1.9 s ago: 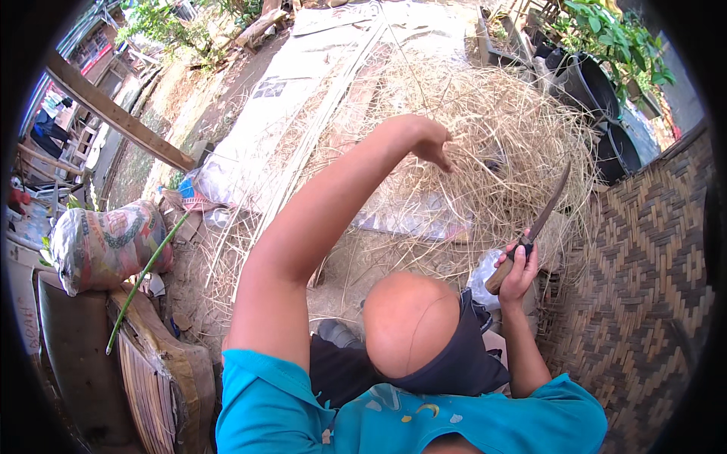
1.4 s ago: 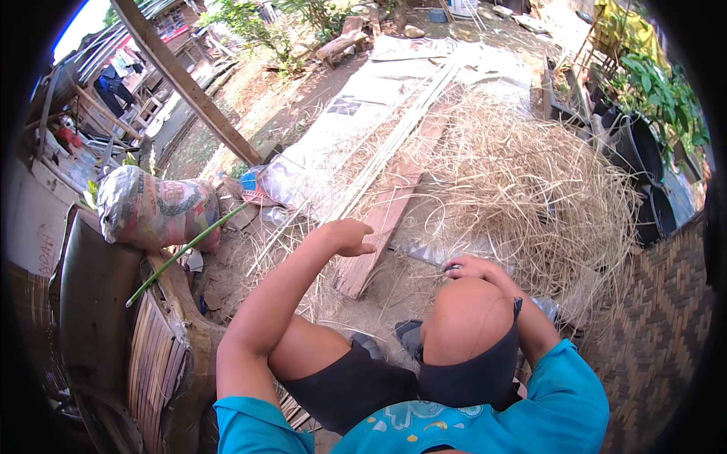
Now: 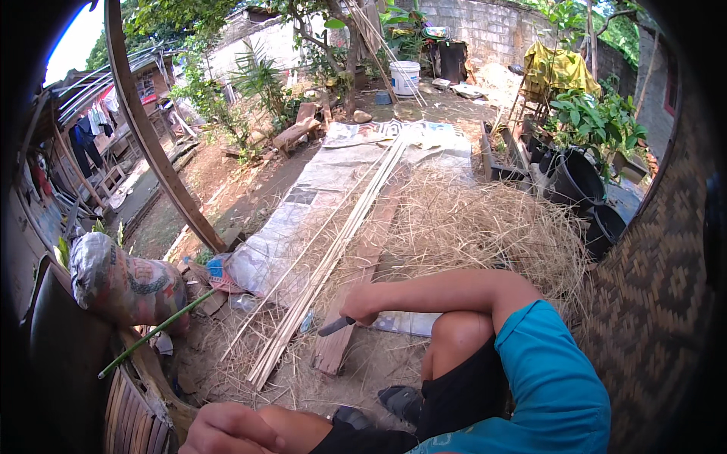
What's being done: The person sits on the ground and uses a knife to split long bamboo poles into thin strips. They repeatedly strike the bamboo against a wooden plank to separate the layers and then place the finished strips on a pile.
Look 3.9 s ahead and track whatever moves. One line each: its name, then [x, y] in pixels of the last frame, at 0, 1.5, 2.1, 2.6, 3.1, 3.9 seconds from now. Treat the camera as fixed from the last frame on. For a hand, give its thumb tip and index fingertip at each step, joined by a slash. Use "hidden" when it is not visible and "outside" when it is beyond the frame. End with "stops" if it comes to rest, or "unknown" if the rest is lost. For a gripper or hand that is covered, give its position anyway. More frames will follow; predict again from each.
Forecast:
long knife with dark handle: [337, 325] [359, 334] [357, 333] [358, 332] [359, 333] [352, 324]
right hand: [364, 321]/[360, 317] [382, 329]/[375, 326] [381, 329]/[373, 325] [382, 329]/[374, 323] [383, 330]/[373, 324] [376, 327]/[367, 317]

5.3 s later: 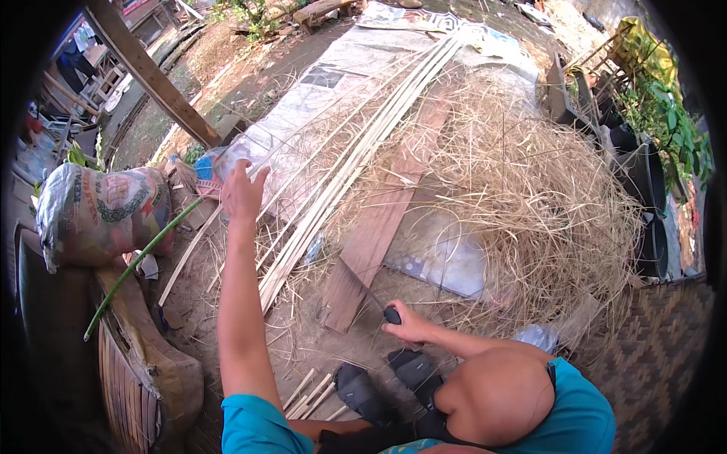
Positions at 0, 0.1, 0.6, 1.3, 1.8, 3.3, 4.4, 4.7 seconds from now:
long knife with dark handle: [373, 295] [370, 296] [343, 317] [356, 290] [347, 300] hidden hidden [384, 286]
long thin bamboo strip: [267, 159] [257, 135] [382, 216] [395, 203] [390, 210] [381, 214] [387, 216] [384, 226]
left hand: [260, 174]/[249, 176] [247, 154]/[235, 159] [372, 223]/[369, 230] [399, 203]/[397, 206] [399, 202]/[394, 204] [395, 201]/[390, 211] [403, 198]/[398, 208] [340, 244]/[332, 244]
right hand: [381, 329]/[384, 308] [378, 330]/[383, 309] [379, 353]/[372, 350] [385, 330]/[384, 327] [379, 349]/[382, 354] [378, 381]/[379, 380] [399, 392]/[380, 372] [385, 312]/[386, 305]

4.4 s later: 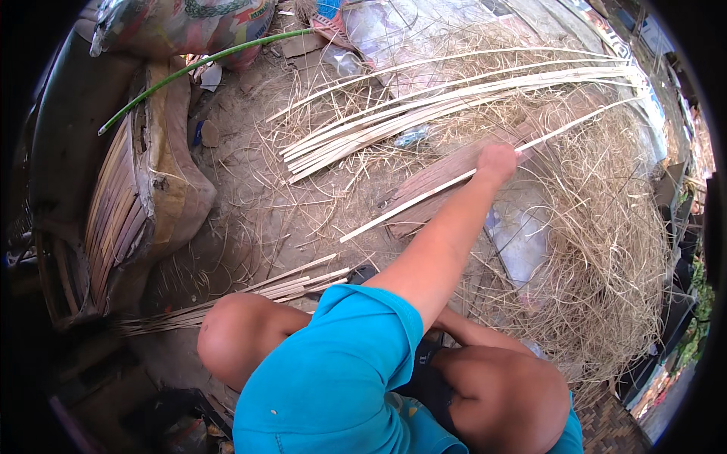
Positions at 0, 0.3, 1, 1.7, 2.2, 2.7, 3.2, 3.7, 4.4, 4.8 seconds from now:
long knife with dark handle: hidden [458, 219] [474, 188] [574, 200] [506, 191] [427, 211] [535, 181] [470, 198] [473, 198] [572, 191]
long thin bamboo strip: [500, 159] [496, 165] [505, 164] [504, 167] [501, 167] [505, 162] [474, 180] [495, 175] [497, 169] [458, 175]
left hand: [521, 155]/[509, 160] [446, 152]/[436, 146] [353, 233]/[350, 239] [344, 240]/[332, 245] [351, 239]/[340, 246] [346, 237]/[334, 249] [284, 267]/[278, 272] [349, 240]/[337, 241] [343, 238]/[331, 247] [273, 262]/[266, 270]
right hand: [402, 326]/[395, 295] [445, 243]/[446, 237] [471, 223]/[480, 211] [555, 212]/[560, 213] [504, 219]/[512, 212] [437, 247]/[445, 230] [530, 210]/[534, 206] [480, 229]/[489, 212] [476, 229]/[483, 219] [558, 204]/[561, 206]

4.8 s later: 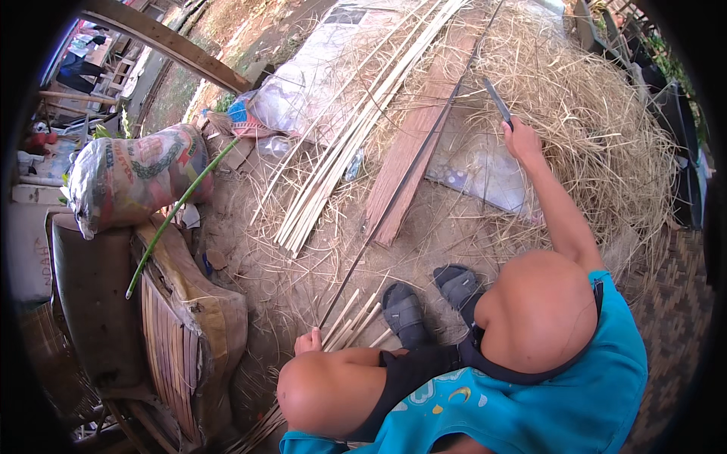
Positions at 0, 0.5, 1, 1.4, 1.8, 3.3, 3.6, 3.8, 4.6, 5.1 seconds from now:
long knife with dark handle: [500, 106] [504, 111] [422, 172] [462, 132] [485, 113] [429, 175] [444, 147] [420, 169] [453, 135] [430, 155]
long thin bamboo strip: [411, 167] [432, 151] [428, 140] [426, 132] [424, 144] [420, 154] [408, 174] [397, 184] [410, 175] [387, 222]
left hand: [318, 326]/[318, 335] [354, 286]/[350, 292] [343, 283]/[345, 296] [360, 263]/[363, 276] [354, 272]/[356, 288] [353, 276]/[350, 286] [337, 303]/[337, 314] [327, 317]/[326, 331] [357, 281]/[350, 288] [329, 331]/[333, 342]
right hand: [497, 125]/[503, 124] [499, 131]/[504, 126] [439, 193]/[440, 178] [476, 153]/[479, 149] [484, 134]/[489, 128] [446, 195]/[447, 181] [463, 169]/[466, 156] [448, 176]/[448, 163] [467, 156]/[470, 146] [453, 174]/[454, 163]

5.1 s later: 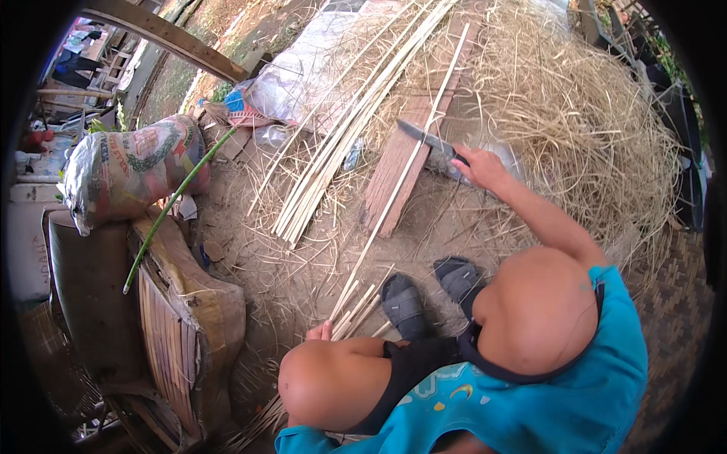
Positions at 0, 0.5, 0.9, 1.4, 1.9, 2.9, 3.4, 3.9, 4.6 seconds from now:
long knife with dark handle: [433, 142] [448, 136] [463, 107] [392, 193] [507, 90] [409, 191] [480, 92] [474, 116] [408, 185]
long thin bamboo strip: [386, 210] [399, 192] [379, 215] [377, 213] [358, 259] [368, 233] [353, 276] [362, 255] [356, 275]
left hand: [326, 322]/[330, 333] [363, 253]/[363, 266] [339, 280]/[343, 296] [353, 262]/[356, 275] [323, 301]/[324, 315] [360, 249]/[360, 260] [343, 298]/[344, 309] [361, 261]/[355, 269] [343, 286]/[343, 304]
right hand: [456, 162]/[456, 151] [464, 159]/[466, 147] [476, 131]/[480, 128] [418, 209]/[416, 193] [509, 106]/[516, 103] [432, 206]/[431, 187] [487, 114]/[494, 114] [488, 133]/[491, 125] [450, 172]/[450, 158]

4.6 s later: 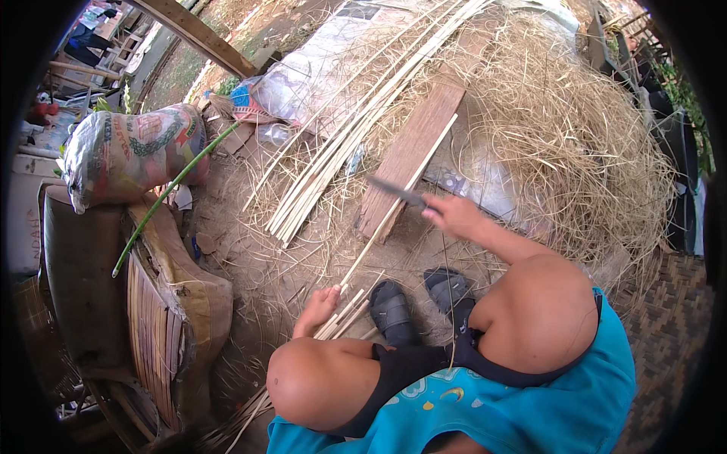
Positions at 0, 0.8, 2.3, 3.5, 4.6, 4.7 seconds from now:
long knife with dark handle: [404, 195] [431, 161] [413, 184] [388, 236] [488, 127] [455, 142]
long thin bamboo strip: [346, 279] [350, 267] [349, 258] [364, 248] [343, 269] [347, 263]
left hand: [333, 289]/[332, 307] [344, 275]/[345, 290] [348, 265]/[341, 274] [365, 247]/[361, 259] [342, 268]/[341, 285] [349, 259]/[350, 277]
right hand: [446, 185]/[447, 172] [447, 181]/[449, 171] [447, 186]/[447, 171] [438, 200]/[441, 188] [492, 146]/[497, 142] [467, 164]/[472, 159]

